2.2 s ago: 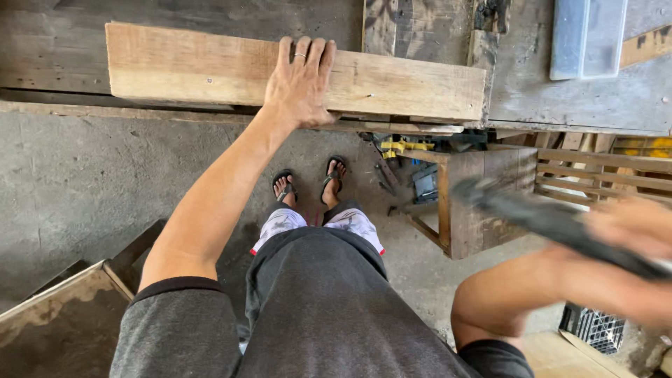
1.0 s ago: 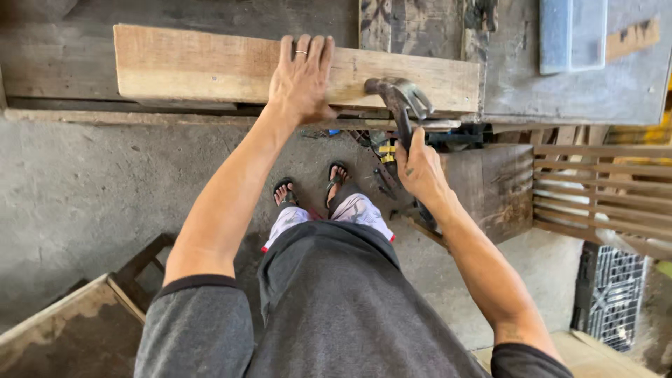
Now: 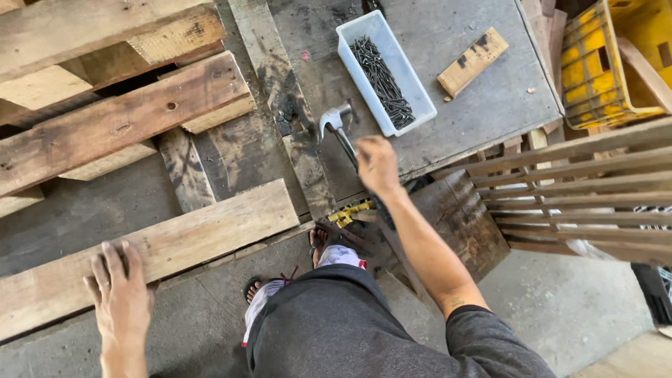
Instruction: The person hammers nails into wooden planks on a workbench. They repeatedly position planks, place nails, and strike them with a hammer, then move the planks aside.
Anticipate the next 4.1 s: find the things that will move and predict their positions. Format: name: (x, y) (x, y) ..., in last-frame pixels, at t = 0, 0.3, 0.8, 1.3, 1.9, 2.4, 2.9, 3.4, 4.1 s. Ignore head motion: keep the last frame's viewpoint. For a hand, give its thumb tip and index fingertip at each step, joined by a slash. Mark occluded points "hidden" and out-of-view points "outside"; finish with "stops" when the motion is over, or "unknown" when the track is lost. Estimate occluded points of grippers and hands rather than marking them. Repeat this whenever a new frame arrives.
claw hammer with black grip: (352, 154) (349, 166) (349, 166) (349, 166) (382, 152) (170, 204) (171, 195) (167, 202) (254, 267)
metal nail: hidden hidden hidden hidden (103, 299) (119, 249) (128, 244) (113, 256) (136, 251)
left hand: (157, 286)/(127, 244) (162, 289)/(151, 279) (297, 257)/(291, 241) (317, 253)/(316, 246) (109, 299)/(107, 298) (112, 257)/(117, 251) (120, 251)/(122, 250) (108, 261)/(105, 256) (136, 253)/(119, 241)
right hand: (364, 146)/(361, 134) (379, 87)/(389, 82) (380, 107)/(383, 105) (362, 174)/(367, 161) (382, 142)/(380, 125) (197, 185)/(173, 162) (196, 182)/(176, 162) (209, 190)/(196, 145) (287, 262)/(287, 225)

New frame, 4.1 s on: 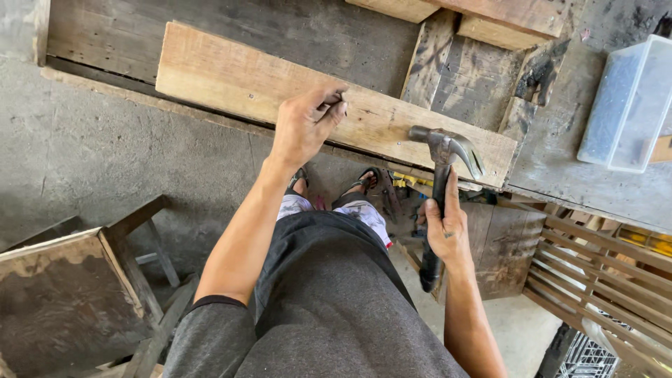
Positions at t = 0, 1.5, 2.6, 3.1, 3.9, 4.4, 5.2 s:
claw hammer with black grip: (440, 194) (468, 172) (583, 233) (534, 197) (421, 163) (397, 157) (441, 266)
left hand: (342, 106)/(341, 84) (336, 81)/(341, 59) (318, 54)/(305, 16) (317, 57)/(304, 20) (317, 55)/(305, 19) (311, 59)/(302, 26) (433, 218)/(439, 211)
right hand: (430, 201)/(453, 171) (468, 201)/(476, 164) (566, 224)/(562, 198) (527, 202)/(522, 185) (451, 178)/(470, 158) (405, 162)/(418, 156) (422, 270)/(427, 272)

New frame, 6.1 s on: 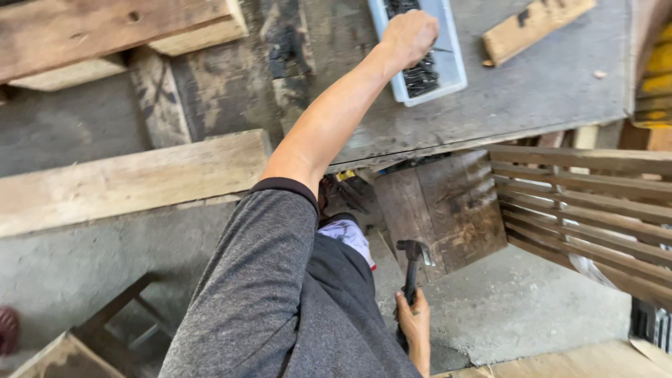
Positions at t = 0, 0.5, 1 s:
claw hammer with black grip: (410, 286) (402, 250) (377, 261)
metal nail: (441, 49) (266, 54) (215, 159)
left hand: (435, 37)/(434, 41) (278, 65)/(284, 48) (225, 151)/(223, 139)
right hand: (398, 292)/(402, 293) (393, 262)/(400, 260) (363, 266)/(370, 260)

